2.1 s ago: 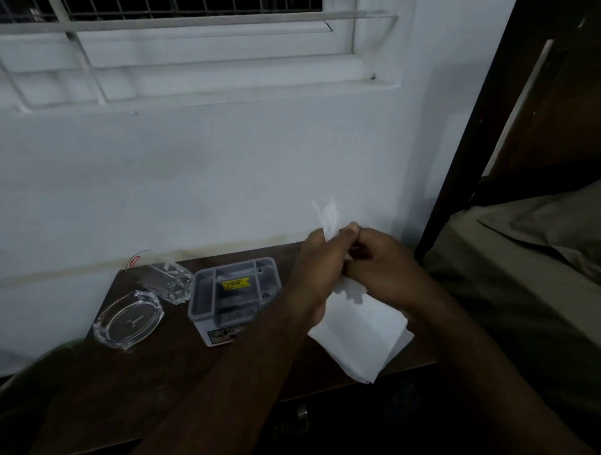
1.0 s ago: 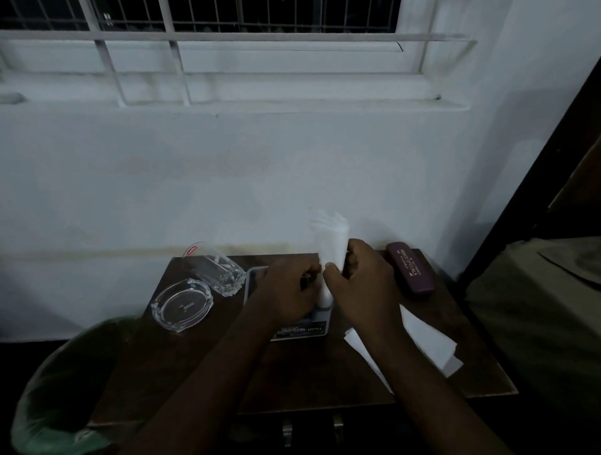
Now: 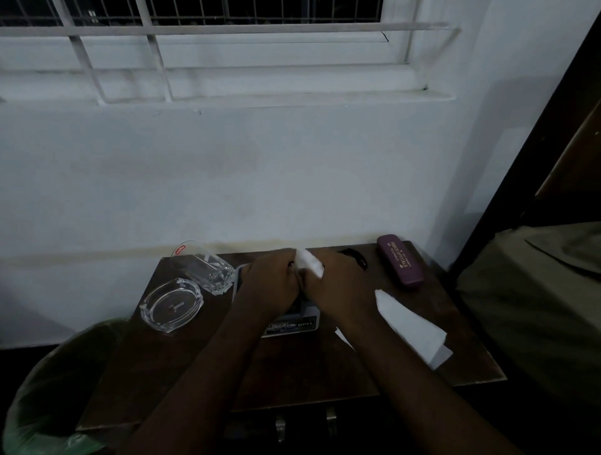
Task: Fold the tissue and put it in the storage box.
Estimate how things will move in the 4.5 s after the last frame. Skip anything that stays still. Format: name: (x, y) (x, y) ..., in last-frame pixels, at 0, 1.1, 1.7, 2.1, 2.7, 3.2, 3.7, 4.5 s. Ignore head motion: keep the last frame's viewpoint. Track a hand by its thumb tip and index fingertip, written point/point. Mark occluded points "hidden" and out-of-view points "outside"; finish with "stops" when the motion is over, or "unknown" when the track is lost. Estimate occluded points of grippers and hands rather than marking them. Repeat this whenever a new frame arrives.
white folded tissue: (408, 328) (404, 337) (416, 335) (409, 296) (383, 268) (275, 215) (274, 249) (269, 258)
left hand: (295, 262)/(302, 259) (386, 336)/(375, 325) (400, 312)/(360, 259) (379, 275)/(377, 266) (348, 269)/(353, 256) (260, 245)/(251, 245) (267, 261)/(262, 256) (308, 268)/(302, 260)
right hand: (304, 255)/(303, 272) (388, 316)/(395, 297) (403, 305)/(409, 302) (421, 295)/(413, 271) (411, 264)/(411, 256) (267, 188)/(271, 183) (266, 234)/(267, 231) (319, 215)/(319, 210)

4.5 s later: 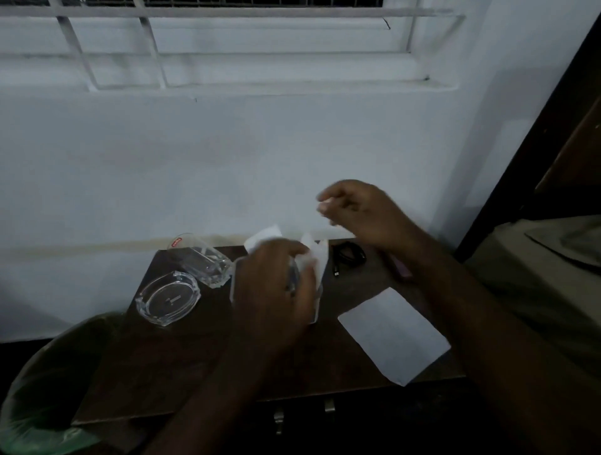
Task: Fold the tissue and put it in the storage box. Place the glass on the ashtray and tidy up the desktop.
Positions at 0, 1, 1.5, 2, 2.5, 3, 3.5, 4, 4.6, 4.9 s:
thin white tissue sheet: (393, 335) (384, 330) (379, 338) (378, 296) (211, 235) (242, 241) (247, 264) (262, 220) stops
grey plastic storage box: (277, 289) (277, 289) (277, 289) (277, 289) (277, 289) (277, 289) (277, 289) (274, 290) (281, 243) (279, 242)
left hand: (308, 261)/(302, 253) (366, 340)/(354, 289) (368, 362)/(368, 328) (368, 322)/(322, 263) (221, 247)/(209, 242) (245, 263)/(242, 256) (255, 268)/(246, 245) (250, 313)/(240, 287) (257, 243)/(255, 250) (252, 246)/(256, 235)
right hand: (319, 207)/(319, 202) (419, 350)/(405, 353) (379, 325)/(381, 313) (375, 285)/(371, 284) (221, 231)/(225, 228) (246, 239)/(241, 238) (250, 234)/(234, 231) (296, 325)/(294, 312) (303, 270)/(296, 251) (302, 261)/(294, 244)

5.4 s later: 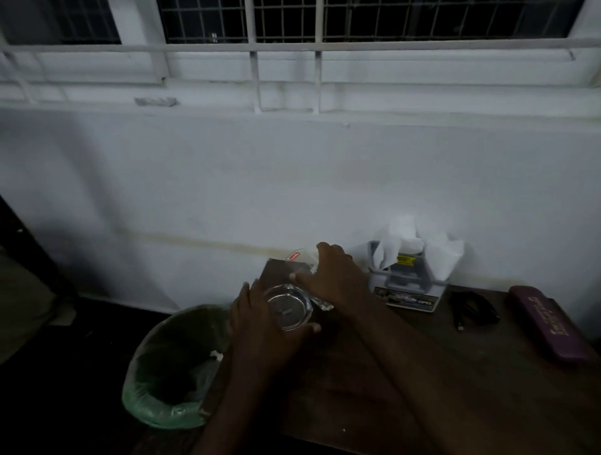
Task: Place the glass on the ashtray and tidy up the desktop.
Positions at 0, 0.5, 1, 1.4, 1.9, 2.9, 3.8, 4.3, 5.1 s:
grey plastic storage box: (407, 281) (407, 281) (407, 281) (407, 281) (407, 281) (407, 279) (397, 284) stops
clear drinking glass with red logo: (308, 272) (307, 274) (313, 232) (306, 248) (306, 254) stops
clear glass ashtray: (286, 307) (284, 309) (299, 283) (301, 279) (299, 280) (306, 280) stops
maroon glasses case: (551, 324) (551, 324) (551, 324) (551, 324) (551, 324) (551, 324) (551, 324) (545, 316) (538, 317)
left hand: (321, 327)/(258, 279) (310, 336)/(250, 282) (323, 305)/(295, 272) (320, 299)/(301, 260) (317, 294)/(297, 262) (385, 317)/(376, 276) (383, 311)/(380, 273) (378, 312)/(376, 275) (516, 357)/(515, 306)
right hand: (289, 275)/(316, 253) (287, 279)/(316, 262) (293, 233)/(322, 212) (287, 256)/(316, 230) (285, 259)/(319, 238) (417, 313)/(470, 290) (411, 321)/(431, 286) (544, 324)/(574, 307) (536, 334)/(560, 315)

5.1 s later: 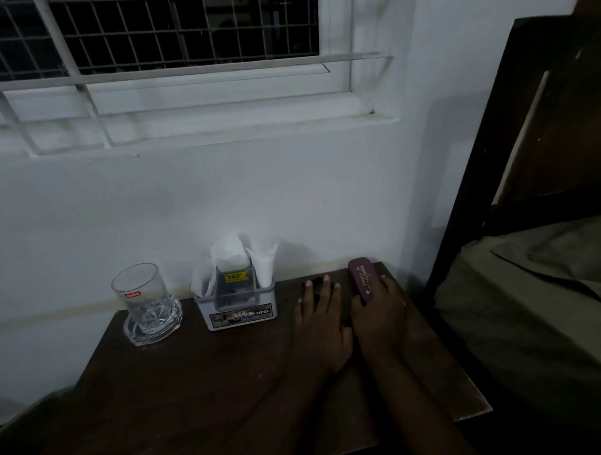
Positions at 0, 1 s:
maroon glasses case: (367, 281) (353, 282)
left hand: (345, 325)/(337, 281) (337, 312)/(316, 281)
right hand: (360, 299)/(374, 275) (345, 287)/(363, 272)

